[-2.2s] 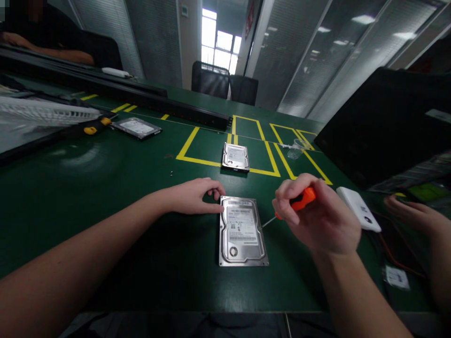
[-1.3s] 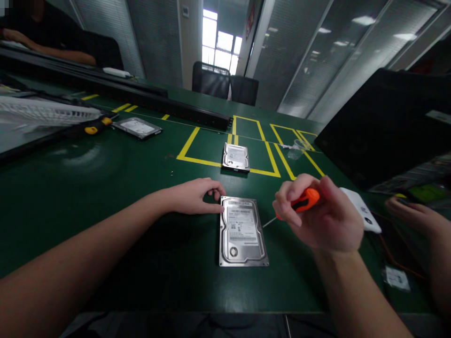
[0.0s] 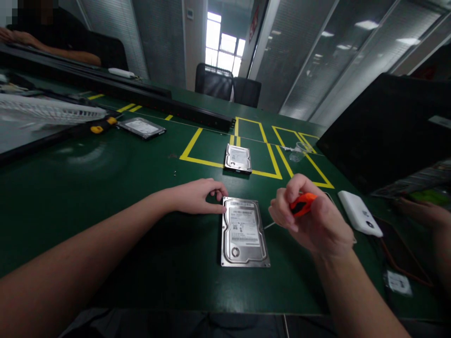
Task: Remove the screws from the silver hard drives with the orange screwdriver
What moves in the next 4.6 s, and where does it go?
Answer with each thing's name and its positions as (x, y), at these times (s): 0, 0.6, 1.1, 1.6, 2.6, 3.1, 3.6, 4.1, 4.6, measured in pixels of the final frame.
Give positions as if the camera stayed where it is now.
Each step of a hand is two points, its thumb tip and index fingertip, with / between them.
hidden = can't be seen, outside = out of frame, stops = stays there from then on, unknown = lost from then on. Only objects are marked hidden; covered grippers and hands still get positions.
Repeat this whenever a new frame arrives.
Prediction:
orange screwdriver: (299, 207) (329, 239) (270, 286) (262, 243) (262, 203) (264, 202) (309, 190) (260, 191) (255, 191)
silver hard drive: (244, 232) (244, 232) (244, 229) (242, 204) (237, 200) stops
left hand: (226, 213)/(227, 201) (222, 190)/(219, 186) (174, 170)/(174, 169) (173, 172)/(176, 174) (222, 218)/(225, 220) (222, 220)/(224, 221) (216, 217)/(224, 195) (219, 214)/(232, 184) (220, 214)/(233, 184)
right hand: (320, 199)/(299, 203) (289, 232)/(287, 222) (265, 271)/(246, 250) (253, 232)/(242, 220) (251, 199)/(249, 193) (253, 198)/(250, 193) (287, 179)/(287, 192) (278, 170)/(259, 192) (272, 172)/(255, 192)

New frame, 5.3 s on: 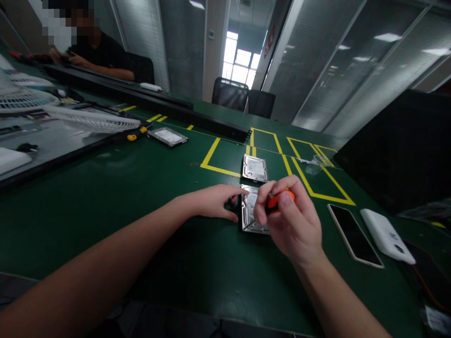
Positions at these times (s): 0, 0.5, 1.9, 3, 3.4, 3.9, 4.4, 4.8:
right hand: (283, 192)/(277, 196) (286, 192)/(275, 193) (299, 188)/(273, 196) (284, 197)/(272, 200) (286, 196)/(270, 199) (282, 198)/(276, 198) stops

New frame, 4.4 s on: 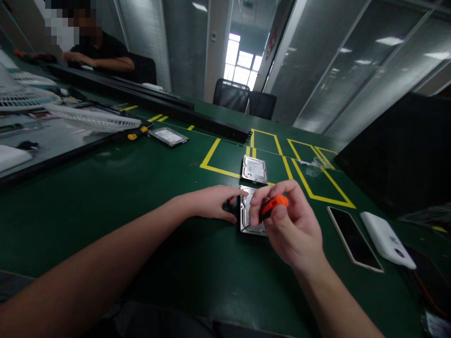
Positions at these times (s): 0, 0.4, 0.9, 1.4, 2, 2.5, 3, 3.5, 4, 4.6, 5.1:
orange screwdriver: (271, 207) (270, 207) (272, 206) (273, 205) (270, 206) (275, 209) (273, 209) (272, 209) (312, 199) (306, 211) (277, 228)
left hand: (237, 223)/(249, 203) (236, 223)/(248, 204) (237, 222)/(249, 203) (236, 222)/(248, 202) (236, 223)/(249, 202) (237, 223)/(249, 202) (236, 223)/(248, 203) (236, 223)/(249, 199) (196, 178)/(195, 178) (200, 182)/(197, 184) (261, 217)/(257, 216)
right hand: (276, 204)/(274, 199) (277, 202)/(274, 198) (280, 202)/(276, 196) (290, 196)/(274, 193) (288, 196)/(272, 200) (285, 203)/(275, 203) (278, 207)/(275, 201) (275, 210)/(270, 203) (331, 194)/(314, 191) (290, 208)/(294, 207) (268, 221)/(259, 210)

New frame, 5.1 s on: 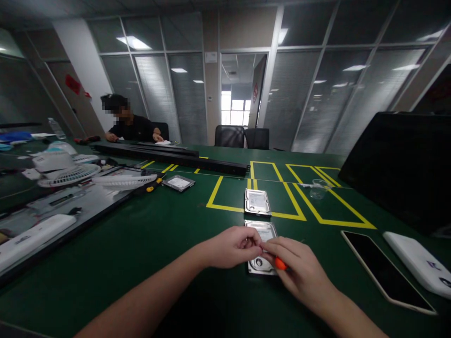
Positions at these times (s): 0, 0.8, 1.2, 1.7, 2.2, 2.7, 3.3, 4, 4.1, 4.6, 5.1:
orange screwdriver: (279, 264) (314, 257) (309, 269) (307, 270) (305, 269) (305, 268) (302, 266) (348, 244) (345, 245) (318, 248) (316, 245)
left hand: (263, 254)/(260, 253) (251, 237)/(250, 239) (238, 221)/(236, 224) (239, 220)/(235, 221) (239, 220)/(235, 222) (239, 221)/(235, 222) (239, 222)/(236, 223) (240, 238)/(245, 228) (240, 242)/(248, 230) (241, 248)/(253, 233) (242, 249)/(253, 232)
right hand: (270, 258)/(259, 246) (292, 257)/(287, 258) (296, 277)/(291, 280) (297, 280)/(287, 280) (295, 278)/(289, 281) (293, 274)/(289, 280) (292, 273)/(289, 278) (378, 229)/(344, 242) (375, 225)/(347, 243) (334, 228)/(321, 249) (333, 226)/(316, 243)

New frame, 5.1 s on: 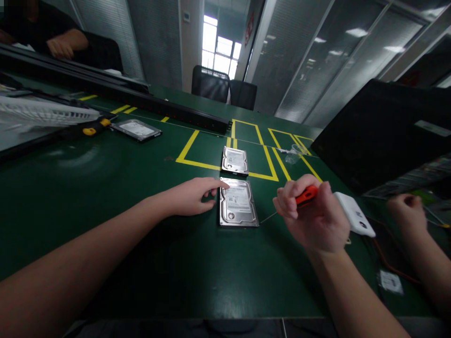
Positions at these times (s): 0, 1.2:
orange screwdriver: (298, 199) (288, 197)
right hand: (322, 179)/(300, 196) (304, 184)/(292, 186)

